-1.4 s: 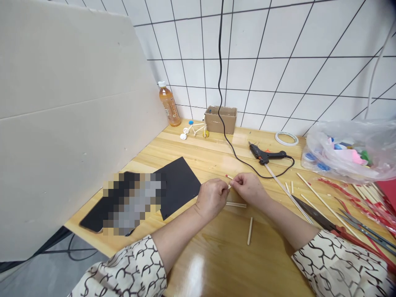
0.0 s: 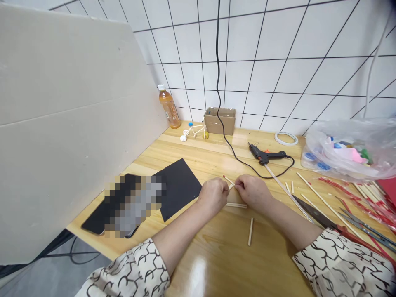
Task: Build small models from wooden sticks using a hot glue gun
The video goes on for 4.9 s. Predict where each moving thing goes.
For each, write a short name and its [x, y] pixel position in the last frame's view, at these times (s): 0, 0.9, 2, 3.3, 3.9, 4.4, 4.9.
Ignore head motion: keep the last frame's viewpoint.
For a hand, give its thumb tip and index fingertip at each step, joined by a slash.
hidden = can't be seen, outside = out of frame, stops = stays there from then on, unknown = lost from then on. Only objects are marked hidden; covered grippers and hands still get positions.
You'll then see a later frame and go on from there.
left hand: [225, 190]/[229, 195] [226, 190]/[229, 195] [224, 190]/[228, 195] [218, 195]/[221, 196] [222, 195]/[225, 195] [223, 191]/[226, 197] [221, 192]/[225, 197]

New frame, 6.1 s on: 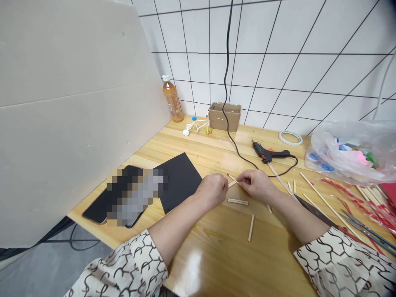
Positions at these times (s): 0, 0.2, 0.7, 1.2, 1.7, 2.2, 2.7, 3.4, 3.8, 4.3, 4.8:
right hand: [241, 183]/[237, 184] [241, 183]/[237, 185] [260, 166]/[259, 168] [285, 161]/[283, 163] [240, 182]/[238, 184] [239, 182]/[237, 185] stops

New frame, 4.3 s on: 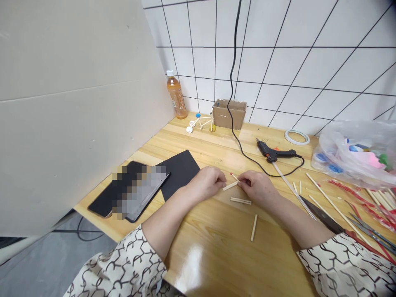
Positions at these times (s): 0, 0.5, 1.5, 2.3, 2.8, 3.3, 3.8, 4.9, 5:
right hand: [240, 182]/[237, 183] [240, 183]/[237, 184] [239, 182]/[237, 184] [240, 182]/[237, 184] [240, 183]/[237, 184] [241, 181]/[237, 183] [236, 184]/[232, 192] stops

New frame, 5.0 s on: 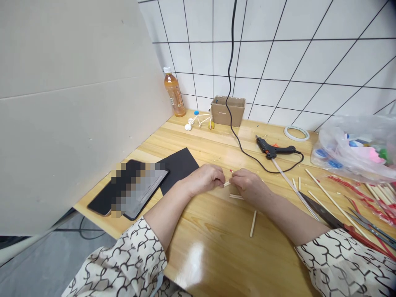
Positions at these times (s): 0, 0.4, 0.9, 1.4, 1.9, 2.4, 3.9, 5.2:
right hand: [234, 180]/[231, 188] [233, 181]/[230, 188] [234, 182]/[231, 188] [233, 182]/[230, 188] [234, 182]/[230, 187] [235, 183]/[230, 188] [244, 178]/[241, 183] [245, 180]/[239, 181]

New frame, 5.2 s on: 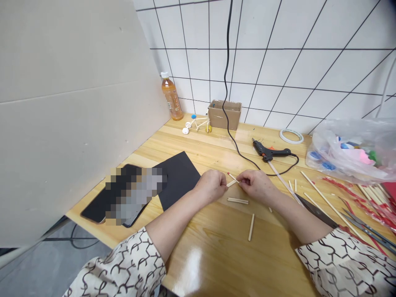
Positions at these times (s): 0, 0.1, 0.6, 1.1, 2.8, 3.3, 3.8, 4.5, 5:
black hot glue gun: [265, 153] [265, 153] [265, 153] [265, 153] hidden [266, 179] [262, 181] stops
right hand: [242, 183]/[236, 184] [242, 182]/[237, 184] [243, 183]/[237, 185] [258, 168]/[253, 169] unknown

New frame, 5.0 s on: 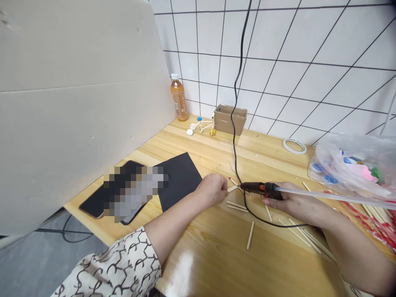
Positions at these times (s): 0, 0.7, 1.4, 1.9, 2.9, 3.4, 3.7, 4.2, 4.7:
right hand: [261, 199]/[261, 201] [261, 200]/[260, 200] [259, 198]/[262, 202] [262, 200]/[258, 199] [260, 198]/[262, 202] [260, 199]/[259, 200] [260, 199]/[260, 201] [258, 198]/[258, 201] [256, 200]/[252, 200]

